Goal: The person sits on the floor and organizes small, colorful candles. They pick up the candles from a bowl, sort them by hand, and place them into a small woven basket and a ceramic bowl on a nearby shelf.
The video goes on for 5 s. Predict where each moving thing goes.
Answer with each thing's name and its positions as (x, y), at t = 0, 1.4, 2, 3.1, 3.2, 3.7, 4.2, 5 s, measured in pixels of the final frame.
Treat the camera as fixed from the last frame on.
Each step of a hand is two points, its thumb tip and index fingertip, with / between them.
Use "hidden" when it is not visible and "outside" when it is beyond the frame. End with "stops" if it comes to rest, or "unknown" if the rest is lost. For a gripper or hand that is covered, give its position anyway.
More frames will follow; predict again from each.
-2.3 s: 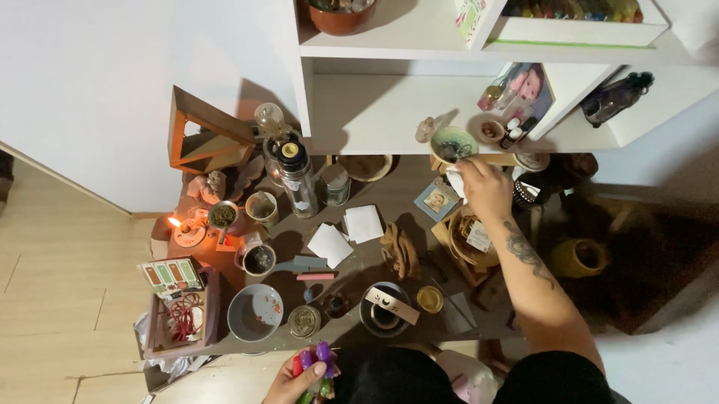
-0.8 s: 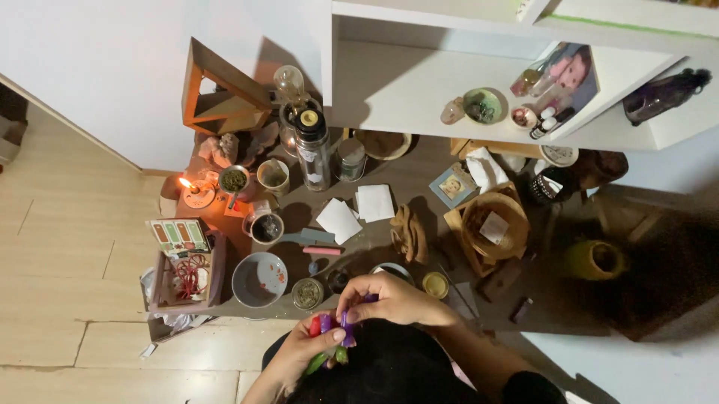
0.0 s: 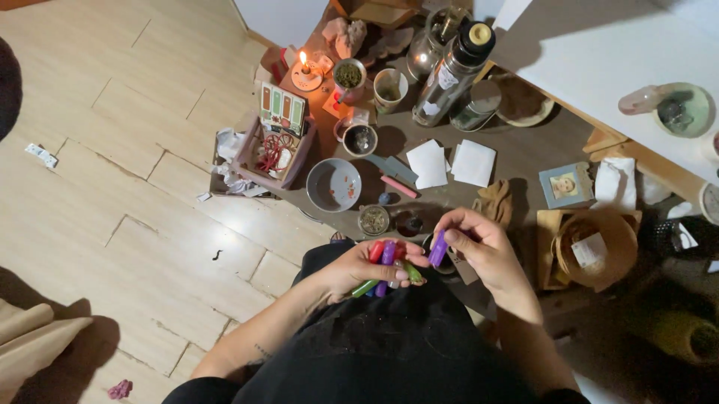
bunch of small colorful candles: (384, 267) (389, 267) (419, 271) (444, 290) (449, 289) (484, 300) (456, 292) (414, 301)
black perforated plastic cup: (677, 238) (677, 238) (677, 238) (693, 232) (700, 237) (705, 254) (550, 199) (460, 195)
small white printed card: (686, 237) (686, 237) (686, 237) (700, 234) (712, 238) outside (557, 198) (458, 197)
left hand: (407, 278)/(421, 249) (415, 279)/(415, 263) (430, 296)/(440, 276) (457, 305)/(454, 296) (461, 306)/(458, 296) (507, 310)/(500, 300) (480, 297)/(478, 285) (443, 302)/(439, 287)
right hand: (438, 230)/(434, 223) (424, 268)/(418, 248) (467, 288)/(472, 279) (665, 238)/(674, 238) (673, 242)/(674, 241) (699, 291)/(698, 278) (565, 236)/(561, 227) (490, 216)/(475, 201)

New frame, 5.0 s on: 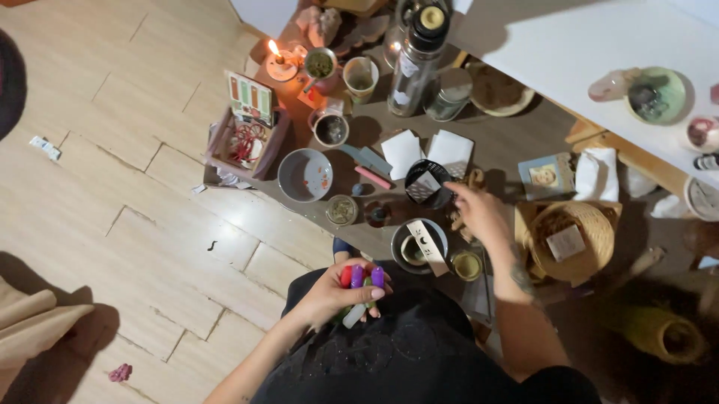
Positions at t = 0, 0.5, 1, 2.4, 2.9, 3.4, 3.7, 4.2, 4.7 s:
bunch of small colorful candles: (358, 290) (350, 293) (353, 265) (348, 258) (337, 269) (344, 270) (359, 260) (358, 261) (353, 266)
small white printed card: (424, 186) (432, 178) (483, 137) stops
purple candle: (377, 277) (367, 283) (367, 245) (358, 239) (346, 251) (354, 254) (373, 256) (442, 189) (418, 192)
green candle: (335, 311) (335, 318) (341, 291) (428, 186) hidden hidden hidden hidden hidden
left hand: (386, 290)/(385, 275) (376, 295)/(378, 280) (367, 246)/(370, 246) (358, 238)/(367, 236) (349, 254)/(357, 249) (366, 267)/(367, 251) (383, 277)/(378, 242) (386, 277)/(386, 251) (380, 287)/(375, 243)
right hand: (457, 205)/(442, 190) (433, 182)/(431, 178) (433, 216)/(437, 207) (433, 193)/(431, 180) (424, 186)/(429, 188) (423, 188)/(422, 172) (376, 255)/(371, 234) (436, 189)/(443, 175) (379, 255)/(381, 254)

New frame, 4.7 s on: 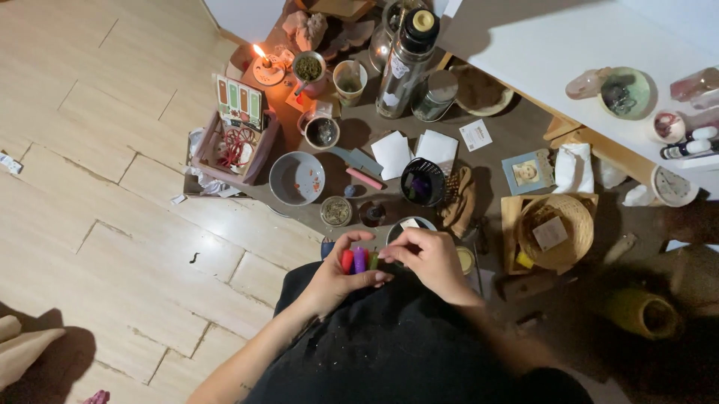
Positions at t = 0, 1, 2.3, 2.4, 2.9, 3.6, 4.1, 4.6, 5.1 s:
bunch of small colorful candles: (358, 261) (371, 258) (373, 250) (381, 254) (448, 167) (423, 179) stops
pink candle: (364, 178) (364, 178) (364, 178) (364, 178) (364, 178) (364, 178) (364, 178) (357, 171) (415, 147)
left hand: (387, 281)/(378, 239) (398, 277)/(393, 241) (396, 280)/(385, 213) (412, 289)/(393, 211) (396, 285)/(386, 229) (388, 283)/(388, 246) (390, 282)/(391, 251) (384, 282)/(389, 261) (371, 279)/(376, 262)
right hand: (383, 250)/(385, 249) (395, 256)/(392, 236) (389, 231)/(384, 216) (378, 266)/(371, 243) (444, 180)/(445, 169) (429, 172)/(434, 169) (425, 173)/(433, 172) (367, 180)/(367, 177) (412, 150)/(415, 147)

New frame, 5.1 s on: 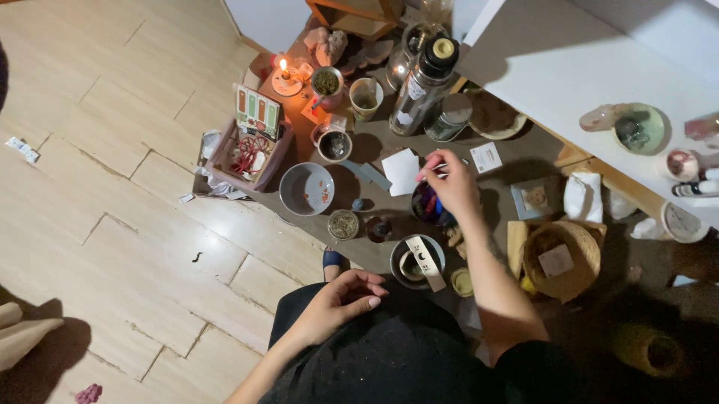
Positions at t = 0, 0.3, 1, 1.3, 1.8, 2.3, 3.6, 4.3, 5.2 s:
bunch of small colorful candles: (429, 204) (429, 204) (429, 204) (434, 203) (430, 225) (480, 247) hidden hidden hidden
black perforated plastic cup: (429, 203) (429, 203) (451, 194) (443, 204) (436, 221) (491, 244) outside outside hidden
pink candle: (427, 171) (437, 200) (442, 190) (423, 199) (419, 220) (475, 236) hidden hidden hidden
left hand: (376, 301)/(382, 283) (394, 304)/(400, 288) (403, 300)/(410, 285) (406, 262)/(392, 215) (429, 254)/(400, 191) (463, 253)/(454, 218) (486, 310)/(487, 297) (517, 308)/(514, 300) (457, 305)/(453, 324)
right hand: (424, 174)/(427, 171) (444, 200)/(451, 188) (454, 218)/(459, 215) (456, 240)/(459, 233) (449, 225)/(459, 217) (501, 286)/(518, 287) outside outside (627, 144)/(652, 122)

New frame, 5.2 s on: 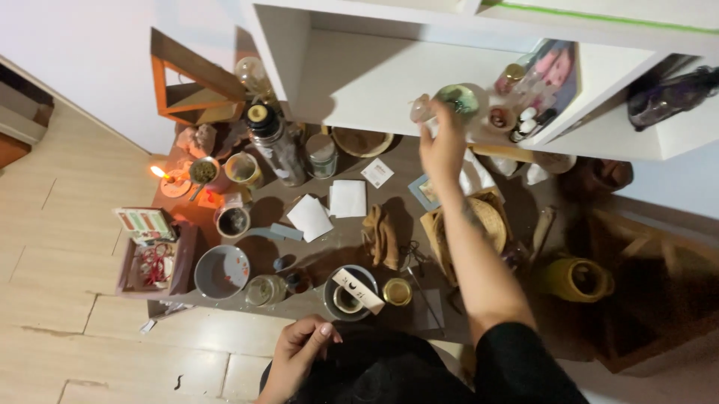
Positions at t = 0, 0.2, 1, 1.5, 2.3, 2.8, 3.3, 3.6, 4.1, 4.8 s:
pale pink crystal: (421, 109) (418, 108) (406, 205) stops
grey plastic bowl: (222, 272) (222, 272) (222, 272) (222, 272) (222, 272) (205, 283) (206, 297) (232, 285) (289, 269) (308, 265)
left hand: (331, 324)/(338, 343) (311, 334)/(317, 349) (286, 362)/(290, 370) (274, 367)/(273, 379) (210, 326)/(206, 320) (196, 315)/(199, 311) (174, 348)/(178, 349) (198, 340)/(203, 339) (254, 308)/(264, 303) (279, 300)/(286, 292)
right hand: (424, 124)/(426, 101) (414, 96)/(417, 85) (401, 204)/(403, 202) (297, 240)/(285, 237) (276, 253)/(268, 242) (301, 236)/(299, 227) (180, 318)/(189, 321) (209, 307)/(211, 312) (281, 283)/(276, 277) (443, 135)/(449, 131)

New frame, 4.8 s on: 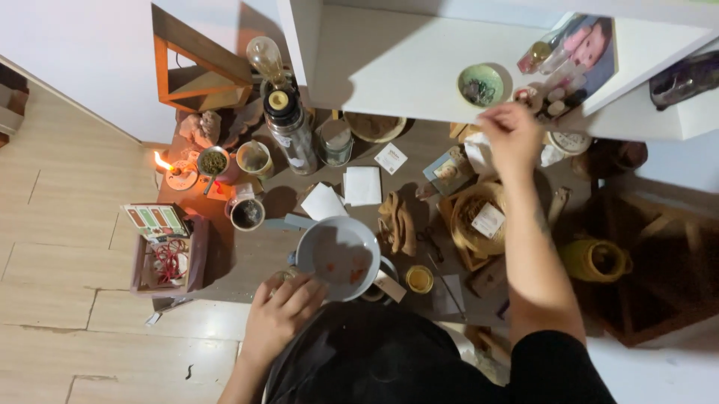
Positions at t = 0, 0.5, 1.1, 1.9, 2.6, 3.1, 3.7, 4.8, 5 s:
grey plastic bowl: (338, 258) (317, 266) (322, 268) (325, 273) (328, 273) (329, 274) (328, 274) stops
left hand: (318, 296)/(325, 288) (302, 311)/(312, 295) (302, 312)/(317, 296) stops
right hand: (476, 121)/(484, 117) (518, 70)/(521, 64) (529, 102)/(528, 95) (531, 102)/(529, 99) (525, 111)/(528, 105) (531, 99)/(526, 99) (526, 95)/(523, 85) (494, 81)/(492, 59) (498, 74)/(495, 65)

